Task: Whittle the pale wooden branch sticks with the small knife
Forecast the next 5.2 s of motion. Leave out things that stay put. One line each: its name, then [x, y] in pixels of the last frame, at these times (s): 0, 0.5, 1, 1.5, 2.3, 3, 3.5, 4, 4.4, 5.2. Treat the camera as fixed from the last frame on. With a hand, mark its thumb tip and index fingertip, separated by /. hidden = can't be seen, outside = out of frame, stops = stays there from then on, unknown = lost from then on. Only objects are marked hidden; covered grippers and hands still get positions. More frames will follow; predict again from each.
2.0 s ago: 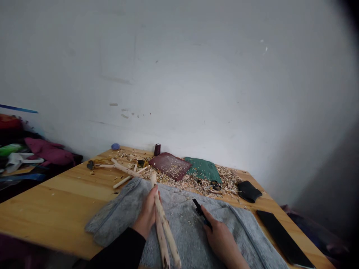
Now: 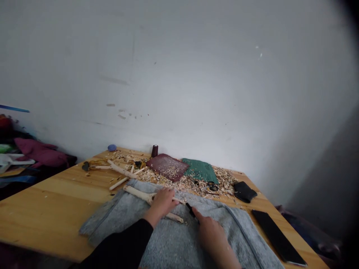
small black and blue knife: [192, 212] [195, 213] [194, 214] [186, 207] [196, 214] [190, 210] [187, 207] [199, 215] [195, 215] [187, 207]
right hand: [206, 226]/[193, 209] [205, 227]/[196, 207] [204, 227]/[193, 209] [195, 216]/[189, 205] [204, 227]/[195, 207] [201, 218]/[193, 207] [198, 220]/[189, 204] [208, 228]/[199, 207] [204, 230]/[194, 208] [198, 222]/[189, 206]

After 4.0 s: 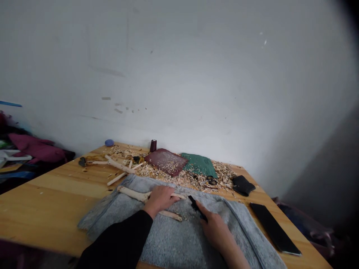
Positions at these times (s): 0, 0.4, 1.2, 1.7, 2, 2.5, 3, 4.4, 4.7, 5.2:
small black and blue knife: [197, 208] [193, 209] [185, 201] [197, 209] [192, 208] [186, 202] [186, 202] [198, 223] [199, 223] [196, 206]
right hand: [206, 222]/[197, 201] [202, 223]/[193, 202] [196, 216]/[187, 200] [207, 224]/[197, 204] [203, 223]/[193, 203] [197, 214]/[188, 202] [197, 213]/[188, 200] [191, 211]/[186, 199] [189, 211]/[185, 200] [205, 220]/[195, 201]

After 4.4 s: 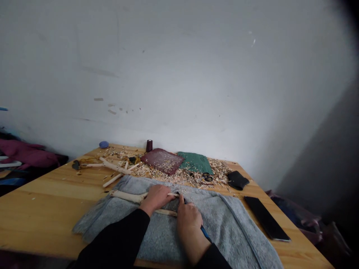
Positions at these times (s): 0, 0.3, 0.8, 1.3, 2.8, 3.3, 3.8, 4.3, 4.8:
pale forked wooden branch: [140, 200] [139, 200] [138, 203] [139, 201] [145, 174] [152, 185] [154, 190] [138, 195] [140, 202]
small black and blue knife: [195, 218] [195, 218] [192, 203] [188, 207] [187, 183] [188, 184] [189, 187] [192, 177] [188, 191]
left hand: [174, 197]/[168, 197] [174, 197]/[168, 197] [174, 195]/[167, 196] [174, 198]/[168, 199] [179, 173]/[171, 175] [179, 183]/[177, 185] [182, 187]/[181, 191] [174, 188]/[174, 191] [175, 194]/[174, 198]
right hand: [187, 207]/[183, 197] [185, 208]/[182, 197] [201, 216]/[191, 198] [200, 220]/[189, 201] [185, 188]/[185, 176] [185, 177]/[183, 181] [185, 177]/[183, 180] [190, 179]/[189, 173] [195, 197]/[186, 186]

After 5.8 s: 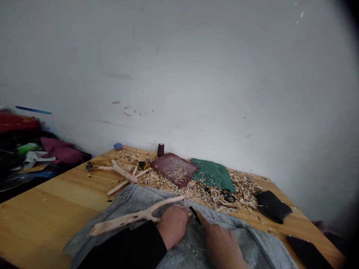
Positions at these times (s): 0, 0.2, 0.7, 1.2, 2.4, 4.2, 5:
pale forked wooden branch: [146, 214] [148, 211] [148, 215] [144, 220] [156, 203] [156, 208] [147, 216]
small black and blue knife: [196, 216] [193, 213] [191, 212] [202, 219] [194, 214] [197, 218] [203, 223]
left hand: [183, 218]/[184, 220] [183, 219]/[185, 221] [184, 219]/[186, 220] [187, 216]/[184, 219] [189, 218]/[191, 224] [188, 216]/[191, 222] [184, 216]/[185, 219]
right hand: [214, 233]/[199, 213] [210, 230]/[197, 213] [206, 227]/[195, 210] [211, 230]/[200, 211] [208, 226]/[196, 212] [209, 229]/[197, 217] [213, 237]/[200, 215]

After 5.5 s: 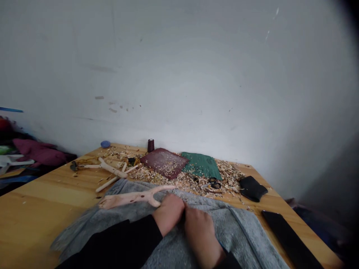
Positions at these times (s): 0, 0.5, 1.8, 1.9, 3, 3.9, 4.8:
pale forked wooden branch: [148, 196] [135, 210] [142, 206] [140, 210] [140, 206] [137, 211] [141, 205]
small black and blue knife: [190, 208] [190, 206] [196, 222] [196, 221] [187, 208] [191, 205] [187, 206]
left hand: [180, 206]/[181, 211] [175, 205]/[174, 207] [177, 207]/[179, 211] [176, 207]/[178, 209] [174, 206]/[176, 210] [173, 204]/[175, 206] [174, 205]/[177, 209]
right hand: [194, 216]/[186, 213] [198, 215]/[190, 199] [191, 213]/[184, 203] [193, 214]/[185, 202] [202, 219]/[191, 205] [199, 217]/[190, 199] [201, 215]/[189, 203]

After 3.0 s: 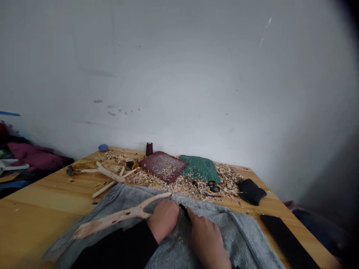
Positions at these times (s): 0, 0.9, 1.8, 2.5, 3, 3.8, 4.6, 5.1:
pale forked wooden branch: [137, 211] [135, 217] [139, 211] [134, 219] [135, 220] [138, 211] [138, 218] [137, 218]
small black and blue knife: [186, 213] [190, 210] [186, 211] [188, 208] [190, 208] [189, 214] [199, 232] [200, 192]
right hand: [201, 224]/[190, 209] [198, 222]/[189, 203] [200, 220]/[188, 208] [197, 219]/[189, 202] [199, 219]/[190, 201] [200, 224]/[188, 210] [196, 224]/[185, 211] [203, 201]/[200, 184]

